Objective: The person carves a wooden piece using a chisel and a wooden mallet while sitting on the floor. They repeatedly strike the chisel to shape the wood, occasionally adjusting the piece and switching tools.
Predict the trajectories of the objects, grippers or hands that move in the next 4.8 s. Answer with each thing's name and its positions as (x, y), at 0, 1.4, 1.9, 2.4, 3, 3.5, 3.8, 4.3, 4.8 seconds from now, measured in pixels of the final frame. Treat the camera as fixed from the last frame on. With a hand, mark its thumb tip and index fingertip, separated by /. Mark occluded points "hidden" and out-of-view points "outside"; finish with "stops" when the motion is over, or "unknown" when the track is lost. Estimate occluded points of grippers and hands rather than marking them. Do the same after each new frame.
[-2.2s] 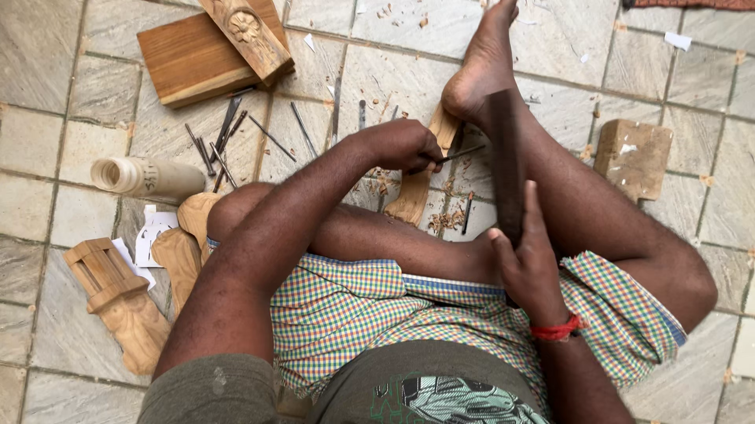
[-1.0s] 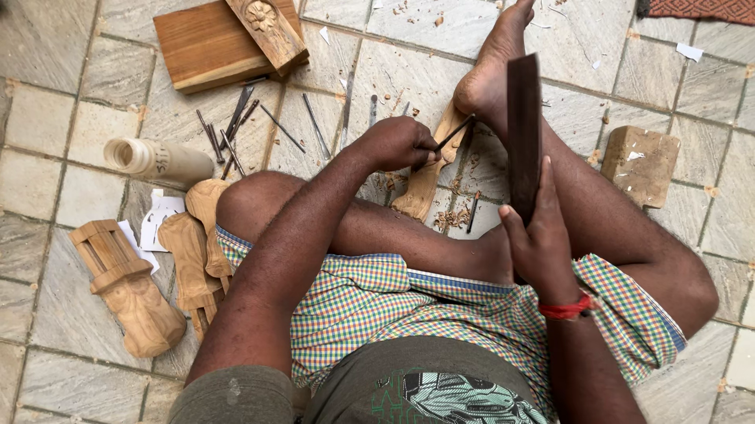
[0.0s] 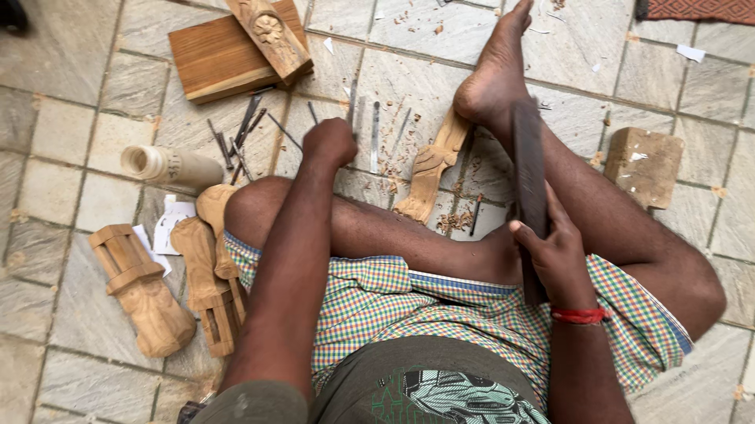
dark wooden mallet bar: (530, 198) (535, 206) (533, 204) (526, 199) (530, 204) (531, 218) (537, 200) (534, 152) (502, 143)
wide flat steel chisel: (375, 135) (463, 118) (434, 105) (342, 132) (405, 114) stops
narrow steel gouge: (314, 115) (314, 115) (314, 115) (318, 130) (322, 144) (454, 135) (456, 128) (463, 142) (463, 143)
left hand: (359, 147)/(355, 148) (446, 128)/(444, 120) (430, 117)/(425, 117) (348, 126)/(340, 128) (327, 138)/(317, 144) (455, 139)/(458, 126) (454, 148)/(457, 140) (450, 161)/(457, 146) (449, 155)/(460, 141)
right hand: (511, 227)/(539, 176) (511, 225)/(537, 191) (514, 218)/(534, 190) (508, 215)/(518, 190) (513, 220)/(518, 205) (521, 252)/(533, 212) (516, 253)/(549, 204) (511, 205)/(559, 149) (504, 219)/(536, 159)

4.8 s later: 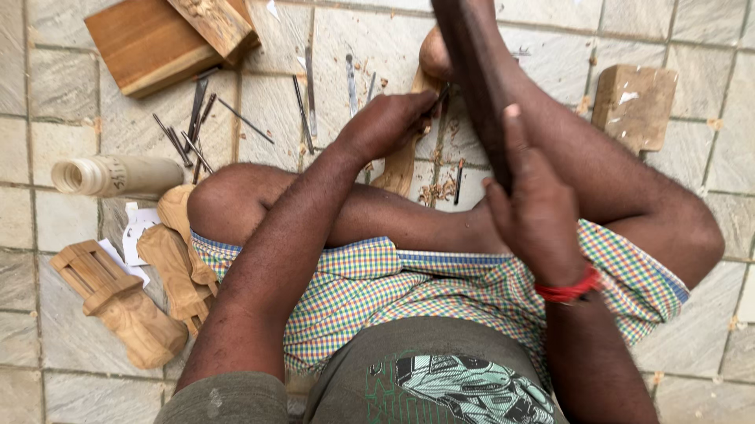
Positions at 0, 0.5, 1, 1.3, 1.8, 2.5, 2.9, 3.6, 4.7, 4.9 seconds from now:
dark wooden mallet bar: (481, 100) (490, 106) (519, 110) (481, 105) (607, 110) (619, 121) (609, 122) (636, 113) (458, 239) (456, 244)
wide flat steel chisel: (352, 86) (352, 86) (352, 86) (352, 86) (352, 86) (352, 86) (378, 89) hidden (459, 152) (456, 153)
narrow steel gouge: (438, 104) (431, 103) (427, 103) (431, 113) (372, 112) (297, 110) stops
left hand: (425, 117)/(436, 100) (424, 124)/(432, 109) (421, 124)/(427, 107) (422, 127)/(422, 117) (291, 108)/(287, 106) (363, 101)/(342, 103) (364, 108)/(346, 103) (420, 152)/(431, 149) (408, 192)/(399, 181) (406, 191)/(397, 181)
right hand: (491, 188)/(522, 116) (491, 184)/(535, 104) (496, 172)/(556, 112) (491, 185)/(522, 113) (573, 169)/(603, 126) (585, 168)/(614, 125) (577, 170)/(616, 128) (577, 176)/(637, 152) (492, 243)/(490, 216) (491, 245)/(488, 217)

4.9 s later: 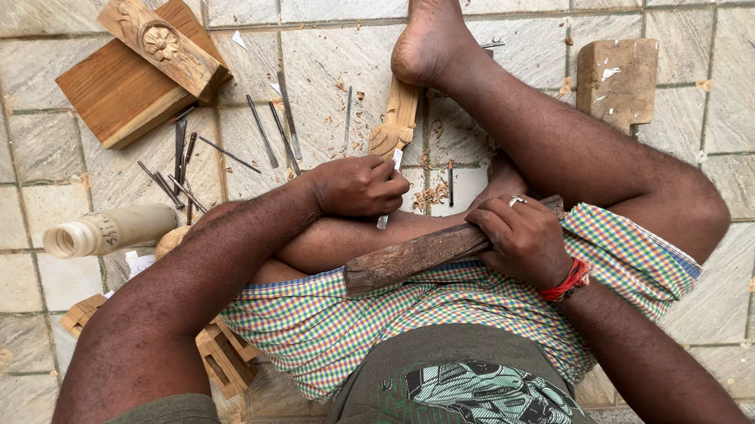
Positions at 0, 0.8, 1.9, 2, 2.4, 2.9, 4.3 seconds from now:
left hand: (389, 199)/(378, 190) (389, 190)/(387, 186) (389, 182)/(393, 181) (386, 179)/(389, 178) (384, 183)/(393, 179) (384, 202)/(392, 184) (385, 185)/(395, 181)
right hand: (483, 244)/(474, 217) (477, 251)/(477, 222) (490, 261)/(487, 242) (487, 262)/(486, 239) (482, 268)/(477, 239) (469, 270)/(470, 242) (483, 258)/(480, 244)

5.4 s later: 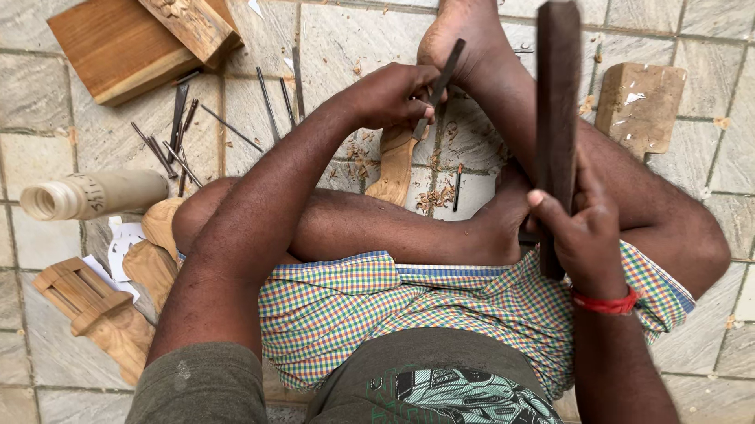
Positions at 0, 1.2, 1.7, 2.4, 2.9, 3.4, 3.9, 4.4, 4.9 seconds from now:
dark wooden mallet bar: (557, 135) (521, 90) (506, 91) (579, 85) (507, 105) (520, 99) (539, 96) (549, 97) (575, 80)
wide flat steel chisel: (439, 90) (445, 105) (448, 100) (453, 102) (448, 105) (454, 108) (448, 116) (451, 105) (454, 94)
left hand: (435, 108)/(437, 101) (437, 128)/(440, 116) (458, 90)/(459, 100) (461, 87)/(459, 94) (465, 90)/(463, 92) (467, 90)/(465, 98) (464, 99)/(462, 107) (482, 103)/(476, 109) (470, 76)/(467, 79)
right hand: (534, 196)/(559, 139) (516, 142)/(542, 71) (498, 158)/(531, 88) (555, 126)/(594, 75) (505, 159)/(533, 98) (507, 145)/(539, 90) (515, 143)/(555, 96) (525, 141)/(565, 93) (540, 121)/(598, 67)

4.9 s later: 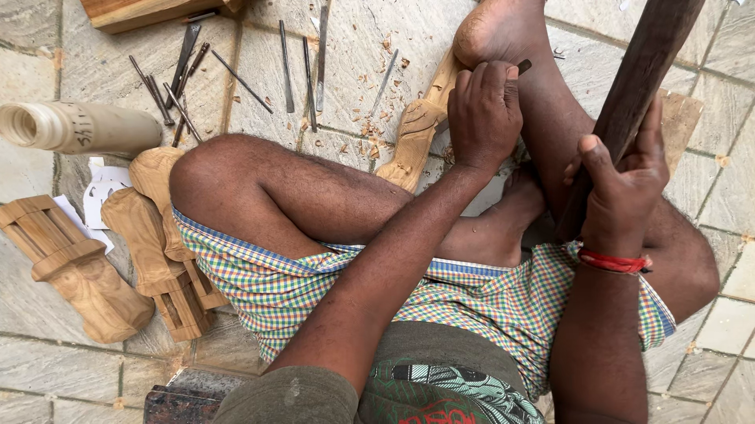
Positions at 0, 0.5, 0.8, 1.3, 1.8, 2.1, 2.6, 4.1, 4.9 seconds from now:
dark wooden mallet bar: (628, 100) (607, 90) (558, 91) (595, 91) (538, 89) (539, 87) (630, 104) (535, 95) (537, 101)
wide flat steel chisel: (493, 87) (491, 89) (492, 89) (493, 92) (483, 99) (484, 95) (485, 106) (475, 106) (479, 102)
left hand: (516, 71)/(510, 73) (511, 73)/(507, 79) (513, 72)/(506, 77) (511, 77)/(505, 81) (506, 77)/(500, 82) (495, 82)/(492, 85) (520, 83)/(513, 89) (504, 79)/(495, 79) (505, 82)/(498, 85)
right hand: (582, 135)/(652, 92) (567, 131)/(630, 69) (547, 155)/(590, 72) (562, 145)/(629, 73) (541, 162)/(572, 73) (551, 152)/(601, 65) (582, 147)/(660, 88) (537, 157)/(573, 75) (537, 164)/(576, 89)

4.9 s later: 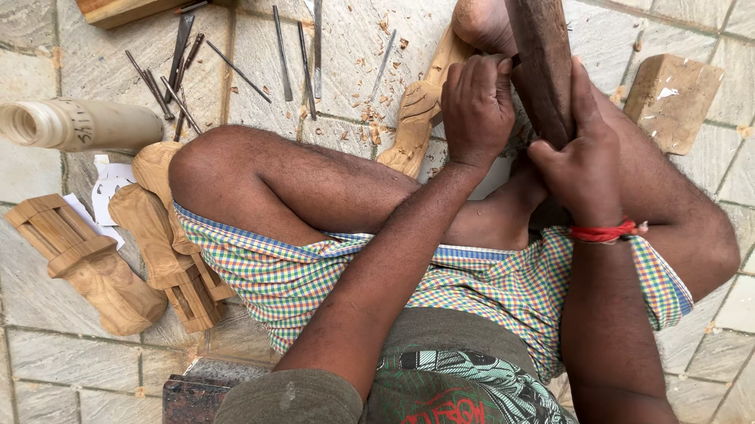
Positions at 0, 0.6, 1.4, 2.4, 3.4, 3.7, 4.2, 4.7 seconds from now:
dark wooden mallet bar: (545, 80) (586, 81) (614, 90) (585, 78) (608, 88) (610, 87) (563, 81) (573, 78)
wide flat steel chisel: (481, 85) (488, 89) (485, 92) (486, 91) (500, 83) stops
left hand: (509, 62)/(502, 65) (508, 71)/(502, 72) (527, 67)/(517, 79) (518, 64)/(509, 74) (535, 57)/(522, 71) (531, 52)/(519, 63) stops
right hand: (547, 148)/(587, 65) (553, 134)/(618, 63) (569, 132)/(642, 75) (545, 139)/(605, 68) (561, 137)/(640, 73) (567, 138)/(646, 73) (550, 147)/(596, 63) (549, 138)/(606, 59)

